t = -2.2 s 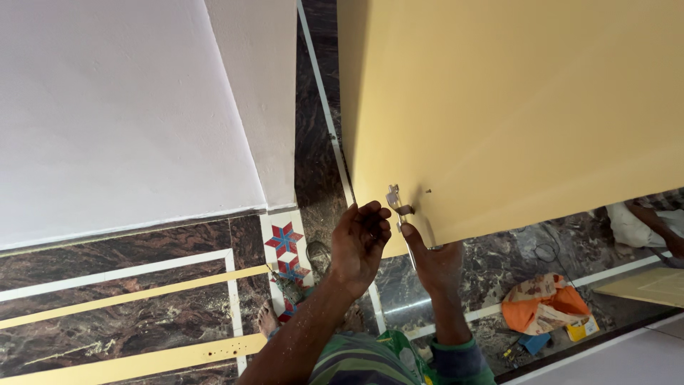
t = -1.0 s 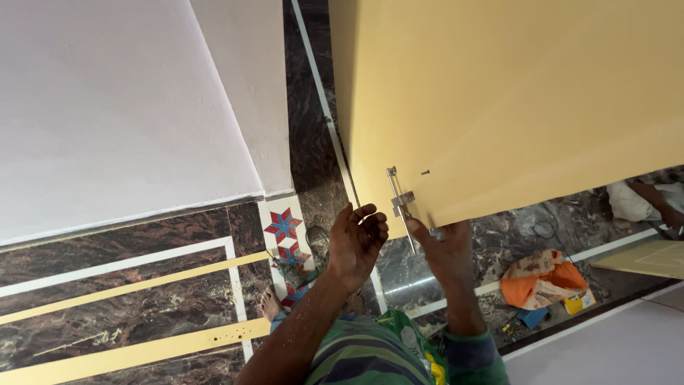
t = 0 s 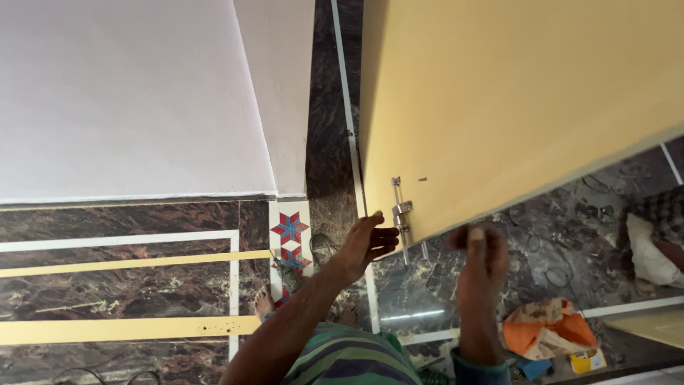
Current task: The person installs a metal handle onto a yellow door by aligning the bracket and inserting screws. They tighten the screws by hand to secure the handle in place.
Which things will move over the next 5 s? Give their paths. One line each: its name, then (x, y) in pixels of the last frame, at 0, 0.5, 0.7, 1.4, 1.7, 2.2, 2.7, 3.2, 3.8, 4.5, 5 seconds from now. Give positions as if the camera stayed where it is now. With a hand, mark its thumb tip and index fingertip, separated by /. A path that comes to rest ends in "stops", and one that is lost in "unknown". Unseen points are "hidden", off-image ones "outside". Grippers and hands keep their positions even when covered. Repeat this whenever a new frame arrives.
yellow door: (481, 96) (495, 95) (498, 92) (502, 120) (506, 121) (503, 120) (501, 121) (499, 117) (498, 117) (497, 51) outside
metal sliding bolt handle: (402, 217) (399, 219) (399, 214) (405, 216) (402, 217) (403, 222) (402, 215) (403, 215) (405, 214) (399, 204) (399, 198)
left hand: (376, 212)/(382, 218) (387, 195)/(388, 199) (384, 189)/(382, 182) (409, 211)/(412, 202) (407, 250)/(414, 222) (382, 236)/(410, 245) (401, 206)/(402, 200) (401, 200)/(406, 199) (404, 196)/(408, 196) (380, 205)/(383, 201) (400, 229)/(400, 224)
right hand: (470, 232)/(463, 227) (464, 212)/(464, 194) (462, 211)/(451, 214) (459, 228)/(449, 233) (460, 227)/(452, 237) (458, 229)/(450, 234) (454, 225)/(449, 231) (452, 225)/(447, 231) (455, 226)/(450, 239) (463, 226)/(460, 212) unknown

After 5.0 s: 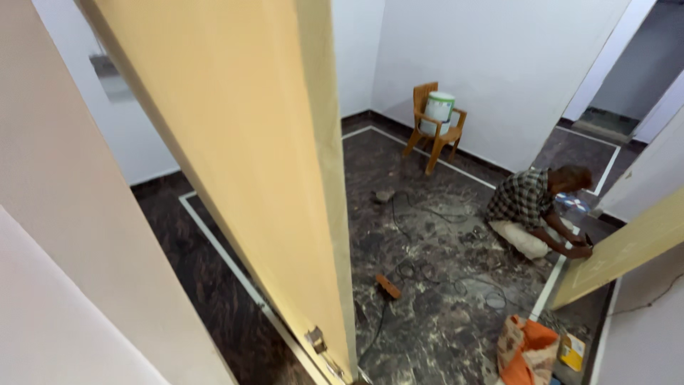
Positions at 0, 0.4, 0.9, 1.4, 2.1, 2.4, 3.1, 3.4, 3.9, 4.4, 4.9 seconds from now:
yellow door: (251, 160) (251, 160) (302, 210) (312, 212) (310, 214) (303, 215) (292, 223) (292, 225) (291, 227) (299, 232) (298, 235)
metal sliding bolt handle: (322, 351) (321, 355) (321, 361) stops

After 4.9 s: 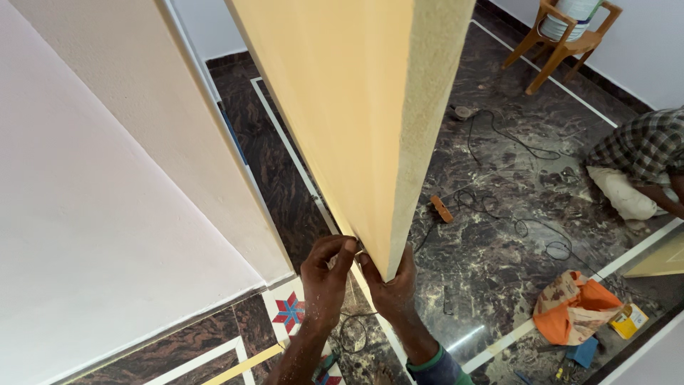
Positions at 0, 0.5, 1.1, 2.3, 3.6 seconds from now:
yellow door: (358, 118) (358, 126) (366, 133) (357, 109) (356, 109)
metal sliding bolt handle: (359, 253) (360, 255) (359, 256) (358, 241) (361, 228)
left hand: (353, 248)/(355, 244) (354, 254)/(354, 246) (359, 262)/(358, 246) (353, 237)/(351, 227) (364, 217)/(363, 212)
right hand: (365, 257)/(378, 241) (364, 259)/(378, 245) (365, 260)/(379, 244) (367, 244)/(382, 225) (370, 229)/(388, 213)

